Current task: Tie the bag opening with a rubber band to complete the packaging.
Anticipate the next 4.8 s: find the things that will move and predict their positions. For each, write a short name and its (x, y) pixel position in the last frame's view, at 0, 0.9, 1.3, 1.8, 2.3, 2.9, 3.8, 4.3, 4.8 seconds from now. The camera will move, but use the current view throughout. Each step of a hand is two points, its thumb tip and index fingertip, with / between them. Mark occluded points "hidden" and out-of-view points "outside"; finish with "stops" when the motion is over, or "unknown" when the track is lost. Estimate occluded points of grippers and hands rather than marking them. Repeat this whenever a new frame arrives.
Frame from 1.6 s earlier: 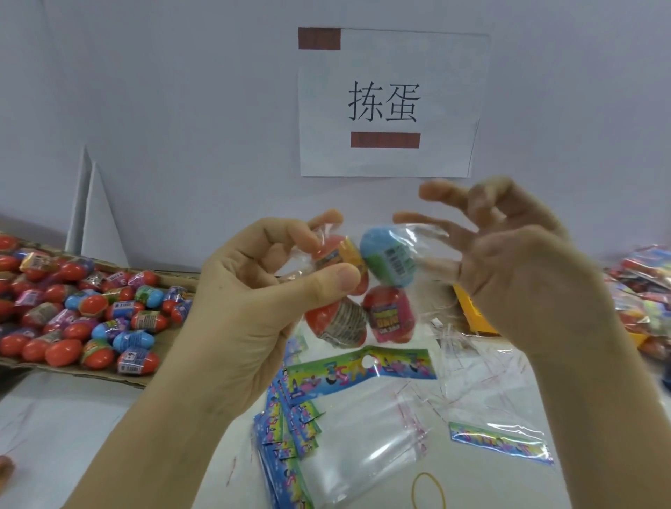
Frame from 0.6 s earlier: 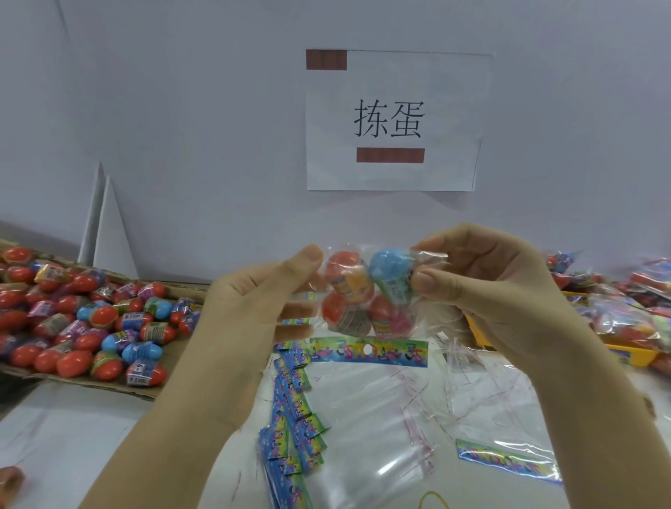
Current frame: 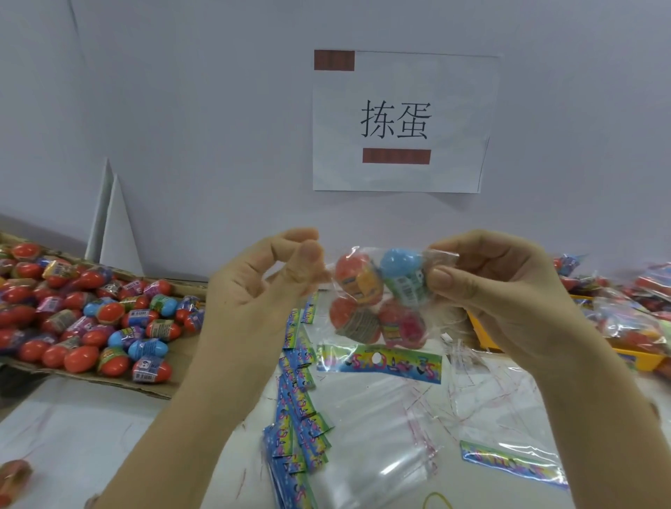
clear bag filled with four toy eggs: (383, 307) (379, 323) (391, 319) (381, 318) (336, 304) (350, 319) (358, 306) (377, 292) (361, 304)
left hand: (330, 245)/(331, 257) (325, 294)/(324, 292) (341, 315)/(341, 289) (305, 298)/(325, 282) (314, 265)/(323, 273) (333, 287)/(349, 275) (357, 289)/(342, 257) (336, 265)/(341, 240) (312, 265)/(319, 250)
right hand: (452, 285)/(425, 257) (449, 290)/(420, 262) (441, 272)/(417, 250) (425, 274)/(407, 249) (446, 240)/(436, 227) (389, 276)/(386, 279) (377, 285)/(362, 250) (423, 242)/(388, 244) (403, 248)/(393, 241)

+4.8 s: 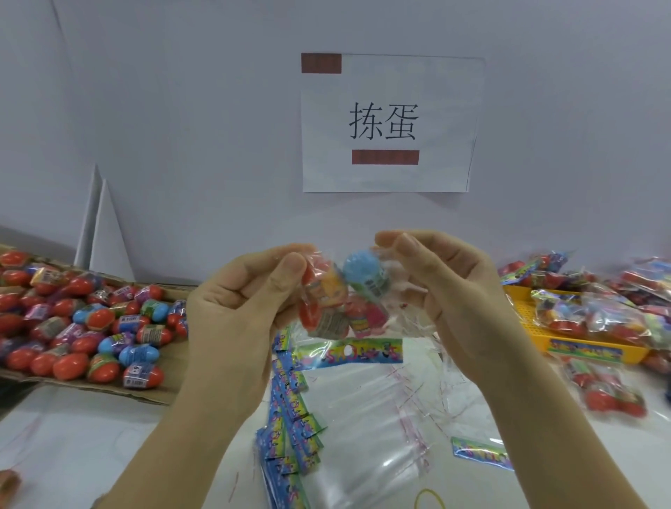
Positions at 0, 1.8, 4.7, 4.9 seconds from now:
clear bag filled with four toy eggs: (346, 304) (304, 237) hidden hidden
left hand: (297, 267)/(304, 252) (283, 251)/(296, 245) (349, 303)/(348, 290) (323, 394)/(330, 365)
right hand: (385, 248)/(376, 242) (361, 264)/(342, 269) (373, 397)/(367, 342) (337, 391)/(326, 375)

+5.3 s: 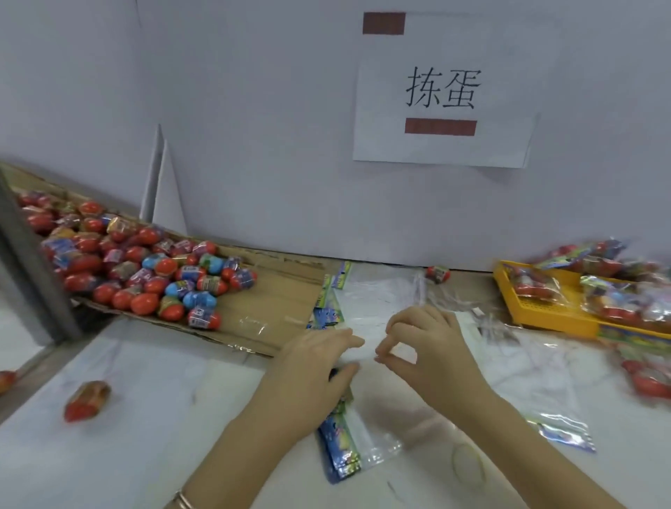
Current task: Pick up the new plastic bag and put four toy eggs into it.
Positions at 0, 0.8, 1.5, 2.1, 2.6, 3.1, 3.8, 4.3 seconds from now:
clear plastic bag with colorful header: (372, 388) (352, 403) (349, 340) (316, 314) (201, 271) (216, 278) (300, 311) (287, 317)
red toy egg with blue wrapper: (204, 319) (204, 319) (204, 319) (204, 319) (262, 294) (314, 271) (323, 258) (327, 280)
left hand: (362, 357)/(367, 327) (367, 357)/(364, 356) (344, 335)/(340, 326) (346, 315)/(335, 309) (229, 270)/(237, 265) (261, 285)/(256, 275) (331, 320)/(315, 284) (334, 309)/(326, 293)
right hand: (375, 361)/(379, 356) (387, 334)/(380, 330) (440, 241)/(431, 239) (339, 306)/(343, 302) unknown

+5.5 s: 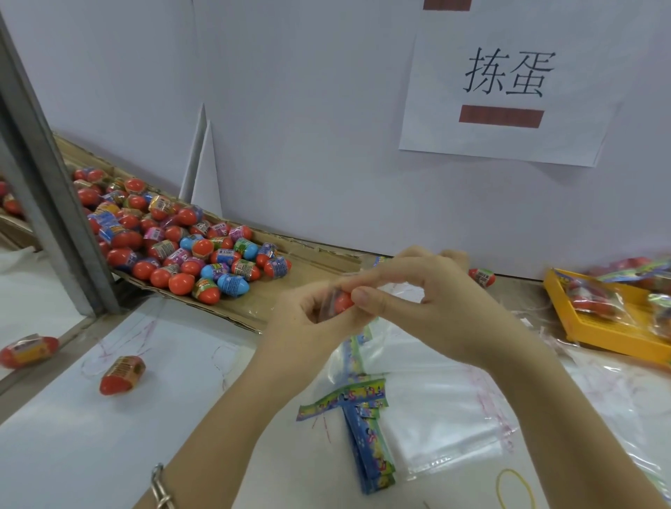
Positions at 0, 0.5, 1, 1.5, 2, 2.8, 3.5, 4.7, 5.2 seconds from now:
clear plastic bag with colorful header: (341, 346) (342, 339) (345, 292) (332, 287) (174, 262) (315, 299) (335, 313) (331, 316) (329, 301)
red toy egg with blue wrapper: (338, 302) (324, 323) (324, 287) (318, 308) (186, 289) (296, 320) (313, 334) (315, 349) (305, 314)
red toy egg with blue wrapper: (277, 268) (277, 268) (277, 268) (277, 268) (273, 263) (356, 210) (351, 262) (340, 313) (337, 306)
left hand: (378, 304)/(393, 277) (323, 266)/(342, 268) (345, 286)/(354, 284) (327, 275)/(339, 277) (183, 251)/(194, 247) (326, 339)/(322, 278) (346, 358)/(348, 292) (343, 320)/(341, 280) (342, 334)/(346, 301)
right hand: (353, 288)/(331, 290) (330, 313)/(343, 268) (348, 274)/(348, 260) (339, 294)/(345, 265) (273, 290)/(255, 269) (358, 222)/(361, 181) (361, 259)/(347, 242) (319, 278)/(327, 280) (328, 284)/(331, 287)

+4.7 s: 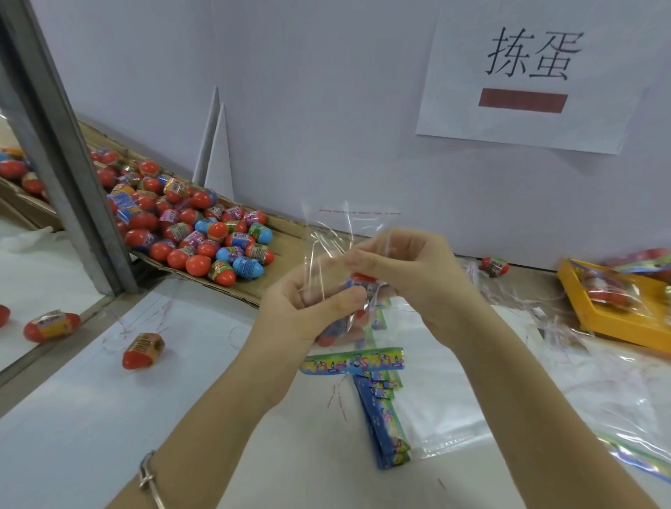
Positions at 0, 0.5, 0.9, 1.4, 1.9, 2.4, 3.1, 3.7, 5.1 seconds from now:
clear plastic bag with colorful header: (351, 296) (350, 281) (340, 261) (334, 258) (323, 251) (314, 258) (376, 298) (350, 287) (323, 298)
red toy egg with blue wrapper: (333, 330) (324, 294) (325, 291) (312, 282) (297, 272) (297, 281) (352, 307) (330, 274) (294, 296)
red toy egg with blue wrapper: (363, 292) (360, 285) (356, 276) (345, 277) (334, 272) (324, 276) (375, 326) (342, 304) (325, 326)
red toy egg with blue wrapper: hidden hidden hidden hidden hidden (381, 280) (408, 247) (383, 263) (339, 279)
left hand: (365, 298)/(361, 261) (363, 313)/(366, 282) (334, 271)/(355, 267) (339, 288)/(333, 270) (328, 279)/(329, 263) (304, 262)/(319, 254) (352, 302)/(372, 274) (335, 276)/(343, 274) (340, 288)/(336, 274)
right hand: (339, 258)/(347, 261) (350, 264)/(351, 268) (339, 270)/(341, 258) (328, 278)/(329, 263) (338, 239)/(329, 236) (366, 288)/(369, 272) (403, 261)/(408, 234) (385, 259)/(393, 256) (345, 286)/(338, 270)

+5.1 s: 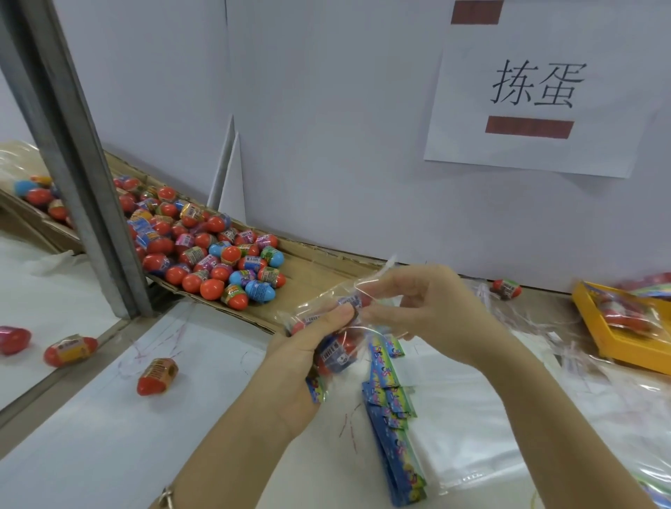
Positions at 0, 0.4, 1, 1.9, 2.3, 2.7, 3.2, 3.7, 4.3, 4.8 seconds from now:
clear plastic bag with colorful header: (335, 325) (295, 283) (298, 267) (360, 308) (359, 311) (355, 320) (345, 296) (379, 315) (366, 308) (349, 318)
red toy egg with blue wrapper: (307, 323) (294, 305) (268, 271) (328, 306) (330, 302) (334, 311) (313, 309) (364, 350) (350, 345) (336, 349)
red toy egg with blue wrapper: (338, 354) (288, 311) (304, 295) (359, 338) (353, 339) (357, 347) (351, 330) (399, 342) (386, 335) (371, 334)
red toy egg with blue wrapper: (351, 306) (287, 260) (301, 241) (375, 289) (371, 286) (372, 292) (351, 278) (368, 302) (349, 301) (327, 292)
light blue toy egg: (260, 292) (260, 292) (308, 285) (441, 265) (407, 297) (399, 306) (382, 286) (403, 299) (388, 293) (370, 288)
left hand: (353, 316)/(348, 300) (274, 267)/(294, 255) (294, 282)/(311, 243) (358, 363)/(369, 283) (367, 337)/(362, 284) (367, 337)/(355, 292) (356, 320)/(345, 276) (362, 309)/(378, 302) (379, 326)/(374, 294) (359, 314)/(351, 291)
right hand: (357, 314)/(351, 298) (335, 264)/(322, 258) (337, 248)/(325, 245) (444, 287)/(446, 237) (437, 306)/(426, 284) (418, 303)/(399, 283) (379, 286)/(357, 286) (379, 258)/(370, 279) (370, 269)/(370, 275) (369, 313)/(355, 277)

